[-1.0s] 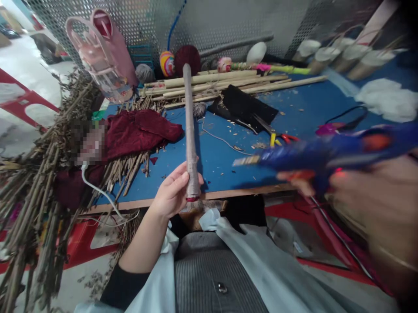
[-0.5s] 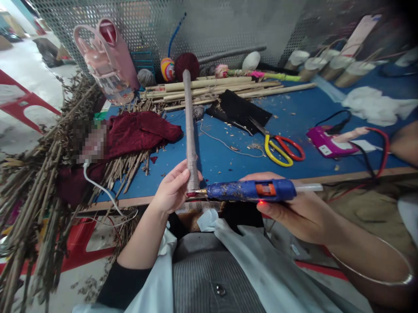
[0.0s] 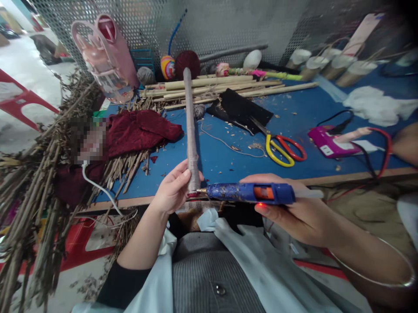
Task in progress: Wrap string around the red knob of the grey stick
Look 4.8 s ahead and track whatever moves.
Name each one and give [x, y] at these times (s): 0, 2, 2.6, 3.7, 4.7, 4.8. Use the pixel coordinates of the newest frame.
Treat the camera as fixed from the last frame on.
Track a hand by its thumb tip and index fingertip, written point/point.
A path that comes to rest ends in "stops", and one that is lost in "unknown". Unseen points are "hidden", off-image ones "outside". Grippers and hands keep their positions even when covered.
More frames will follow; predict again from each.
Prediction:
grey stick with dark red knob: [190, 127] [191, 136] [187, 127] stops
blue hot glue gun: [255, 193] hidden [286, 99] stops
grey string end: hidden hidden [198, 189] hidden [184, 156] [179, 162]
left hand: [192, 171]/[199, 160] [195, 169]/[193, 156] [184, 170]/[191, 163] [183, 176]/[186, 169] [180, 186]/[173, 187] [181, 186]/[174, 189]
right hand: [253, 204]/[242, 187] [265, 101]/[267, 84] [204, 188]/[208, 198] [175, 182]/[173, 186] [202, 155]/[204, 152] [195, 175]/[194, 169]

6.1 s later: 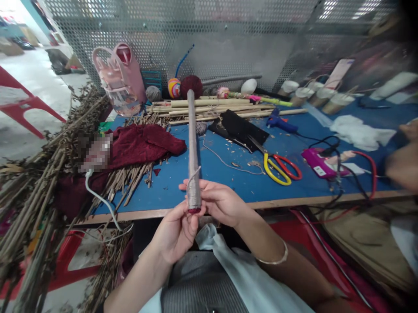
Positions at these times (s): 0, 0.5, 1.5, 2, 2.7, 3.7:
grey string end: [193, 176] [201, 189] [176, 199] [160, 206] [166, 206] hidden
left hand: [191, 203]/[195, 200] [195, 201]/[198, 195] [198, 193]/[200, 192] [195, 193]/[195, 191] [189, 200]/[184, 198] [199, 208]/[204, 214]
right hand: [195, 195]/[187, 186] [202, 191]/[202, 196] [200, 200]/[202, 210] [171, 198]/[174, 206] [171, 198]/[173, 201] [202, 211]/[197, 210]

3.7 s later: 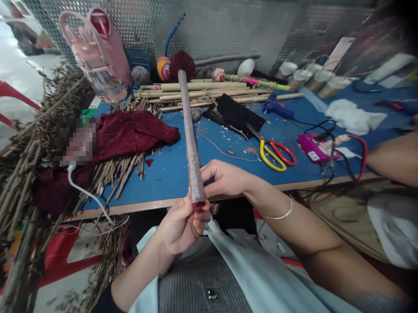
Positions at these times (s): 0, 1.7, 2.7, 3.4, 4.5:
left hand: [195, 199]/[200, 204] [196, 199]/[200, 201] [201, 186]/[208, 188] [200, 187]/[201, 187] [197, 187]/[201, 186]
right hand: [198, 201]/[193, 200] [209, 210]/[197, 209] [219, 192]/[214, 199] [203, 185]/[206, 187] [151, 151]/[150, 155]

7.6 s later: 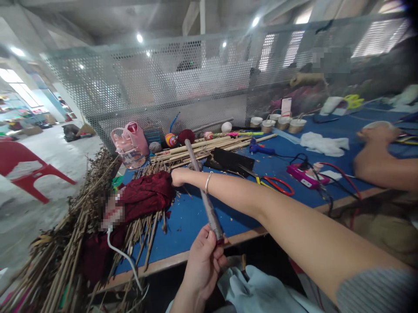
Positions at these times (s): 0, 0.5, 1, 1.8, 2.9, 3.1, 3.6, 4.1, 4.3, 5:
grey stick with dark red knob: [203, 190] [203, 188] [199, 180] [205, 180] stops
left hand: [214, 228]/[216, 231] [216, 227]/[217, 231] [211, 230]/[213, 231] [218, 227]/[219, 228] [219, 226]/[222, 235] [225, 230]/[226, 236] [223, 235]/[218, 231] [220, 230]/[222, 231] [218, 229]/[221, 229] [224, 235]/[218, 232]

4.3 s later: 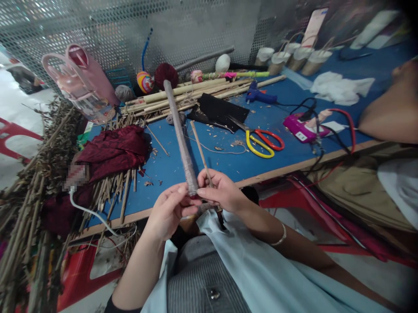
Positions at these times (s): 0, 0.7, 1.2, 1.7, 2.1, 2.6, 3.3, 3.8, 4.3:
grey stick with dark red knob: [178, 130] [180, 131] [180, 131] [179, 134] [180, 134] [179, 135] [188, 129] [194, 125] [198, 122]
thin wooden stick: [203, 159] [195, 163] [203, 154] [203, 143] [211, 143] [211, 142] [196, 147] [197, 144] [197, 143]
left hand: [188, 188]/[193, 187] [194, 193]/[191, 189] [176, 180]/[193, 186] [171, 194]/[172, 197] [192, 203]/[200, 192] [186, 205]/[188, 191] [184, 200]/[183, 208] [209, 179]/[205, 198] [201, 178]/[214, 196]
right hand: [196, 191]/[203, 187] [194, 191]/[204, 187] [201, 167]/[201, 175] [203, 152]/[203, 161] [207, 155]/[208, 164] [209, 157]/[209, 166] [190, 161]/[189, 152] [192, 159]/[191, 152] [193, 159]/[192, 151]

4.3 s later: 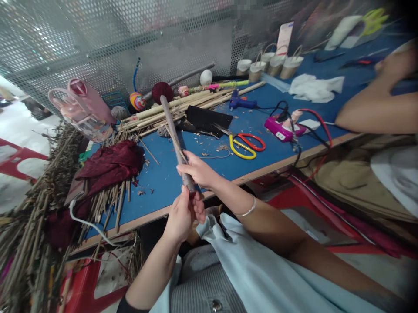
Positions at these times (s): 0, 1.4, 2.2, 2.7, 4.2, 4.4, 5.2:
grey stick with dark red knob: [174, 135] [165, 135] [165, 135] [165, 111] hidden hidden hidden
maroon cloth: [111, 166] [90, 169] [110, 164] stops
thin wooden stick: [181, 151] [140, 150] hidden hidden hidden hidden hidden
small grey yarn ball: [163, 131] [163, 131] [146, 106] hidden [138, 64] hidden hidden
left hand: [185, 183]/[199, 199] [106, 150]/[107, 148] [185, 145]/[179, 147] [190, 149]/[190, 148] unknown
right hand: [177, 167]/[177, 160] [145, 158]/[150, 165] [157, 112]/[148, 104] unknown

